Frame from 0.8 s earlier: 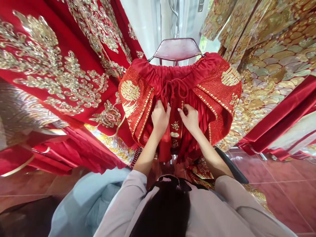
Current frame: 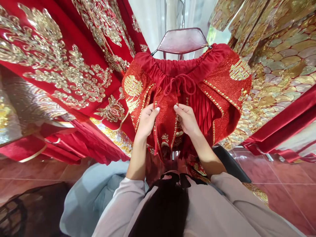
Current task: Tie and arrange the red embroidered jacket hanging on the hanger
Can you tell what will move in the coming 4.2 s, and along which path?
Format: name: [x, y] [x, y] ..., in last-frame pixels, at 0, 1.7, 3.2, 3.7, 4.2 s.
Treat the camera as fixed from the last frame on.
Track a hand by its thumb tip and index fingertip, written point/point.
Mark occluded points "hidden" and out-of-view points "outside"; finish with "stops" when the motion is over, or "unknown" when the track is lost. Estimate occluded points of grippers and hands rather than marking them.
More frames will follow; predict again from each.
red and gold embroidered garment: [180, 102] [172, 107] [174, 117] [165, 110] [172, 105]
left hand: [161, 111]/[164, 111] [211, 160]/[212, 154] [130, 137]/[130, 125] [106, 87]/[106, 101] [152, 30]/[150, 46]

